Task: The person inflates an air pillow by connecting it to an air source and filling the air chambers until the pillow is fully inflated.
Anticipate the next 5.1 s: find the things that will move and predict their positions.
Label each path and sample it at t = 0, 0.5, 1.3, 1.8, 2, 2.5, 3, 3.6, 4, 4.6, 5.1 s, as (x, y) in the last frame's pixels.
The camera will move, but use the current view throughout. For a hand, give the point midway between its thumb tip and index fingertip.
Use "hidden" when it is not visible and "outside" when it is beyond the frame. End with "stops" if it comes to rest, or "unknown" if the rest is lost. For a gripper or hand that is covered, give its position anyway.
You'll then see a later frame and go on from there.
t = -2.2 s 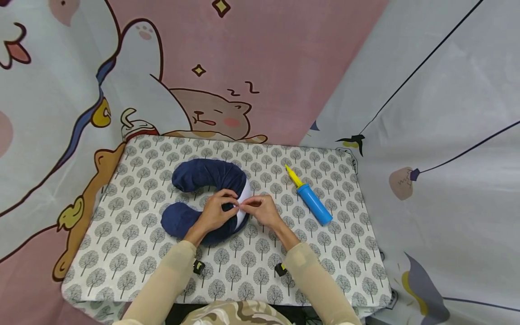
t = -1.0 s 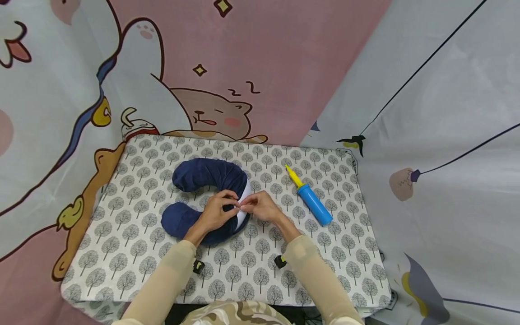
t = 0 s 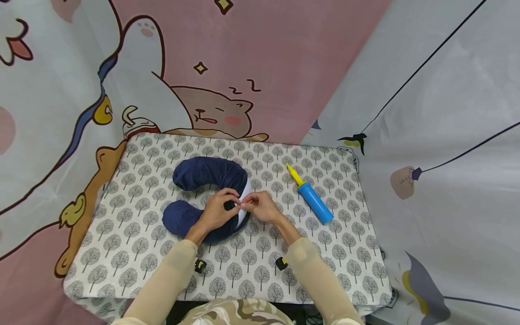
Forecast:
navy U-shaped inflatable neck pillow: (231, 181) (230, 183) (232, 186) (234, 188) (237, 189) (236, 189) (236, 191) (237, 193) (237, 196) (229, 195) (230, 188)
left hand: (246, 206) (242, 206) (243, 210) (248, 213) (247, 213) (246, 215) (239, 217) (232, 217) (222, 212) (211, 200) (236, 208)
right hand: (247, 205) (252, 203) (254, 198) (254, 193) (259, 197) (259, 204) (261, 199) (268, 192) (269, 192) (264, 193) (261, 191)

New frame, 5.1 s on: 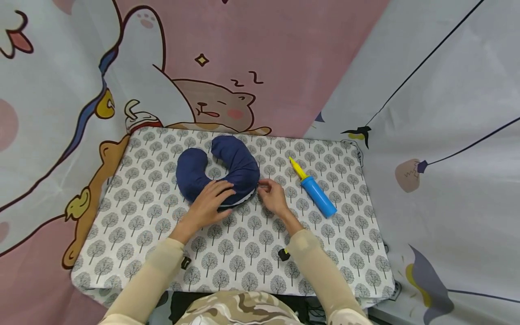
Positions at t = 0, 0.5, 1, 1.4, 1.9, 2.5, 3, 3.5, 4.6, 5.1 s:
left hand: (238, 202) (242, 204) (248, 196) (259, 181) (259, 180) (260, 178) (253, 193) (251, 193) (269, 181) (268, 181)

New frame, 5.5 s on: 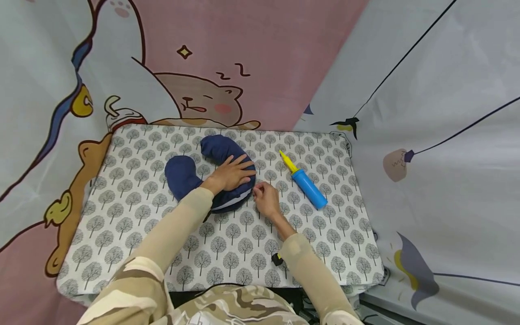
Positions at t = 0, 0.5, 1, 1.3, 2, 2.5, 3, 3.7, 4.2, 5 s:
left hand: (258, 176) (258, 176) (257, 174) (254, 186) (250, 188) (246, 179) (237, 185) (234, 209) (234, 215) (253, 181)

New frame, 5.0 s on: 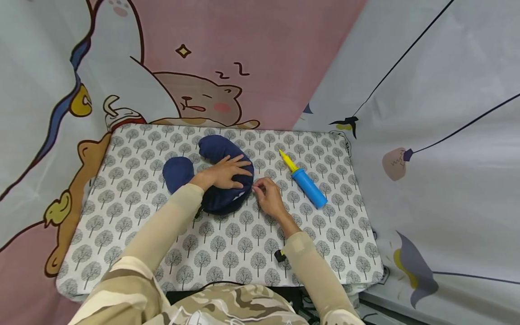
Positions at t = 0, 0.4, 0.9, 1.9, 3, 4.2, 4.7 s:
navy U-shaped inflatable neck pillow: (230, 185) (230, 186) (230, 184) (238, 184) (243, 178) (241, 183) (242, 185)
right hand: (259, 187) (255, 193) (254, 192) (256, 200) (266, 187) (266, 191) (267, 191)

